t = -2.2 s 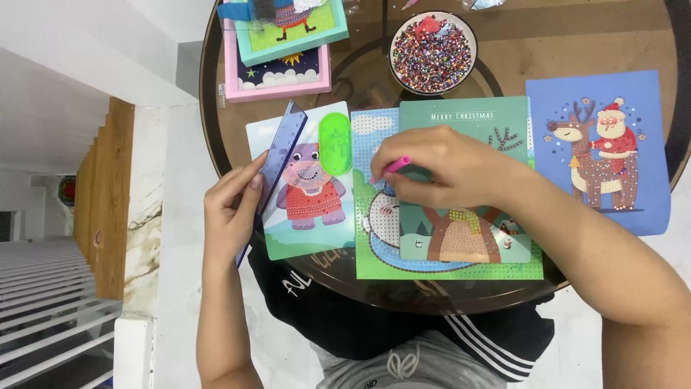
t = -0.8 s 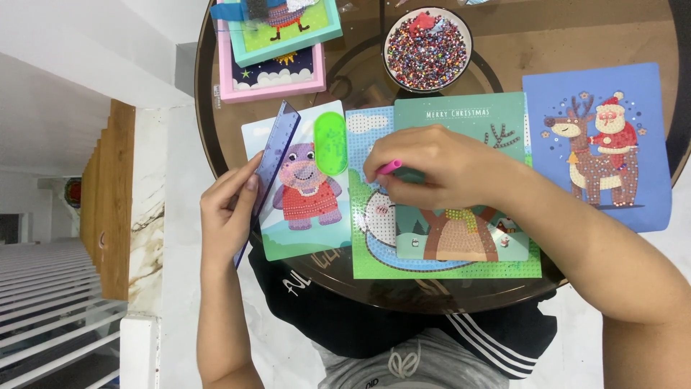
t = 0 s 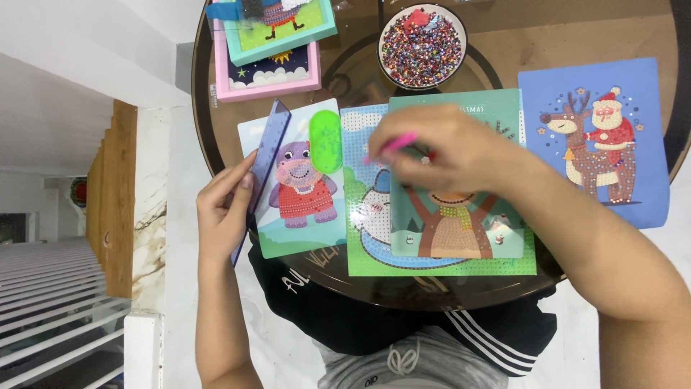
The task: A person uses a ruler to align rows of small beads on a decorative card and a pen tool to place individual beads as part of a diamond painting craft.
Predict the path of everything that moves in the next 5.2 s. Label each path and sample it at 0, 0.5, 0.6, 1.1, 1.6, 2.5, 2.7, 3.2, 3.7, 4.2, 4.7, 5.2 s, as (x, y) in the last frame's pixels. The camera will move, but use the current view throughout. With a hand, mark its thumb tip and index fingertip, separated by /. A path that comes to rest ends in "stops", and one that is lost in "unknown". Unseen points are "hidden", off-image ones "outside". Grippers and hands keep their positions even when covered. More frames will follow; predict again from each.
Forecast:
translucent purple ruler: (259, 182) (243, 188) (223, 195) (302, 233) (381, 233) (367, 218) (359, 224) (359, 224) (357, 225) (359, 226) stops
pink diamond painting pen: (390, 148) (445, 60) (454, 53) (467, 38) (412, 82) (442, 55) (430, 54) (412, 58) (390, 82) (388, 91) stops
left hand: (247, 175)/(255, 151) (259, 198)/(240, 156) (237, 203)/(219, 166) (288, 204)/(310, 180) (378, 219)/(398, 223) (353, 286)/(335, 236) (347, 282)/(329, 237) (350, 269)/(330, 227) (354, 264)/(337, 224) (354, 264)/(341, 223) stops
right hand: (388, 155)/(370, 160) (444, 55)/(428, 59) (452, 47)/(436, 53) (470, 32)/(451, 34) (398, 112)/(435, 110) (400, 85)/(451, 81) (391, 96)/(441, 86) (378, 120)/(412, 107) (373, 143)/(381, 124) (373, 148)/(398, 136) (373, 150)/(383, 136) (374, 150)/(380, 135)

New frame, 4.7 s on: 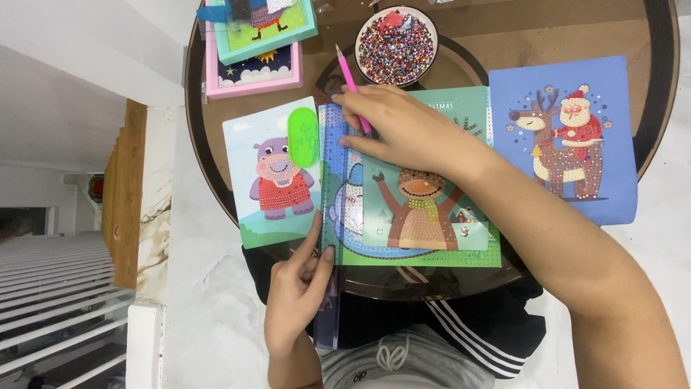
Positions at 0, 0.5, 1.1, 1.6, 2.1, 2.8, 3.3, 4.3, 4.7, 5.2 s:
translucent purple ruler: (330, 217) (331, 219) (331, 219) (333, 219) (334, 217) (334, 217) (334, 218) (332, 221) (333, 228) (330, 238)
pink diamond painting pen: (352, 89) (351, 90) (349, 93) stops
left hand: (328, 255)/(317, 214) (329, 254)/(317, 214) (330, 255)/(318, 213) (331, 255)/(318, 213) (332, 254)/(316, 211) (331, 254)/(320, 213) (332, 256)/(321, 215) (331, 255)/(318, 216) (331, 263)/(319, 228) (328, 280)/(316, 248)
right hand: (342, 144)/(352, 130) (343, 143)/(349, 129) (342, 154)/(328, 110) (339, 156)/(332, 122) (339, 155)/(326, 113) (341, 159)/(360, 149) (338, 158)/(353, 146) (343, 148)/(361, 144) (343, 145)/(347, 136) (343, 143)/(328, 121)

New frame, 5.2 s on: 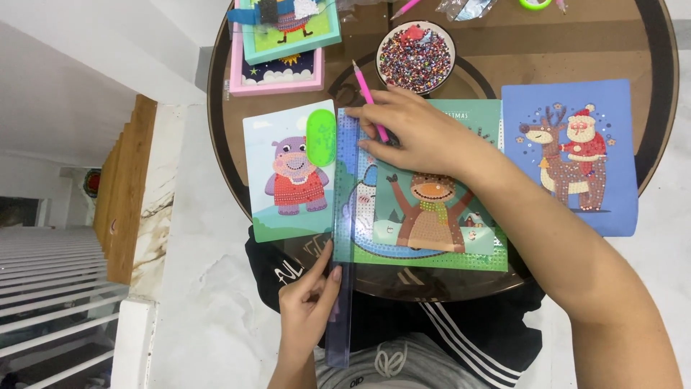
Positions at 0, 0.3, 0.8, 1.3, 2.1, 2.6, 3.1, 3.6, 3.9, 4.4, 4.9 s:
left hand: (337, 276)/(327, 244) (338, 269)/(328, 239) (339, 268)/(329, 237) (340, 270)/(328, 234) (341, 270)/(331, 232) stops
right hand: (363, 143)/(349, 122) (364, 147)/(383, 143) (364, 149)/(381, 147) (358, 149)/(360, 137) (354, 150)/(334, 114) (352, 152)/(367, 146) (353, 150)/(335, 117) (353, 149)/(335, 116) (352, 150)/(342, 128) (348, 162)/(368, 145) (352, 159)/(346, 132)

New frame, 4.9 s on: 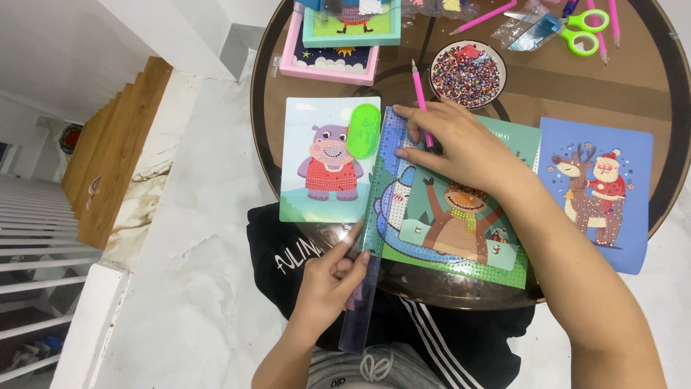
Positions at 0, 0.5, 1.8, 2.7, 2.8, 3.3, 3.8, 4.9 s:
right hand: (400, 156)/(397, 130) (400, 156)/(406, 140) (402, 155)/(416, 149) (403, 151)/(393, 118) (404, 152)/(392, 114) (401, 152)/(417, 147) (401, 155)/(408, 145) (401, 155)/(407, 144)

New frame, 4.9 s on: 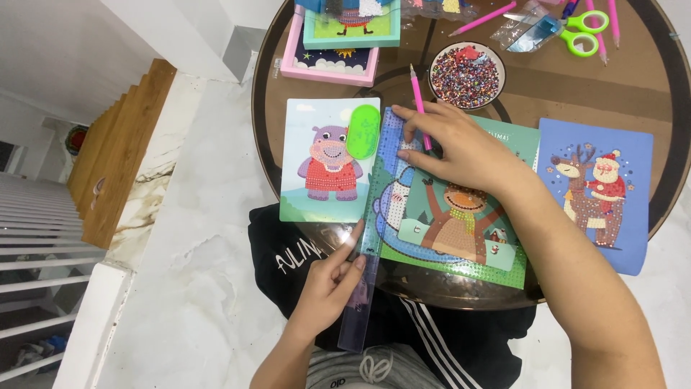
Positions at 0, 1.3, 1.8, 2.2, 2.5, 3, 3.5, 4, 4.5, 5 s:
right hand: (401, 157)/(408, 147) (403, 154)/(412, 148) (404, 155)/(411, 147) (406, 156)/(415, 151) (408, 155)/(400, 130) (407, 156)/(412, 149) (405, 159)/(412, 149) stops

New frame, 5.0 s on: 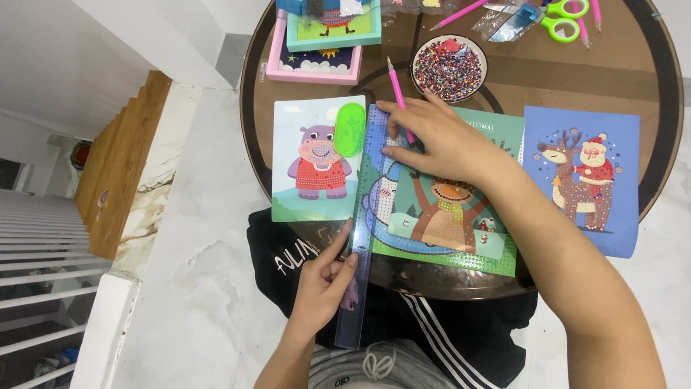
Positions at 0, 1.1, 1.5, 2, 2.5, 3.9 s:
translucent purple ruler: (364, 224) (376, 225) (378, 225) (314, 195) (280, 141) (297, 138)
pink diamond painting pen: (399, 99) (412, 95) (412, 94) (488, 71) (544, 30) (485, 43)
left hand: (355, 261)/(347, 222) (367, 266)/(362, 229) (369, 267)/(363, 228) (320, 264)/(303, 232) (308, 235)/(292, 203) (310, 222)/(329, 217)
right hand: (386, 154)/(397, 145) (393, 146)/(386, 110) (392, 145)/(388, 111) (480, 67)/(459, 48) (551, 17)/(525, 29) (482, 41)/(481, 45)

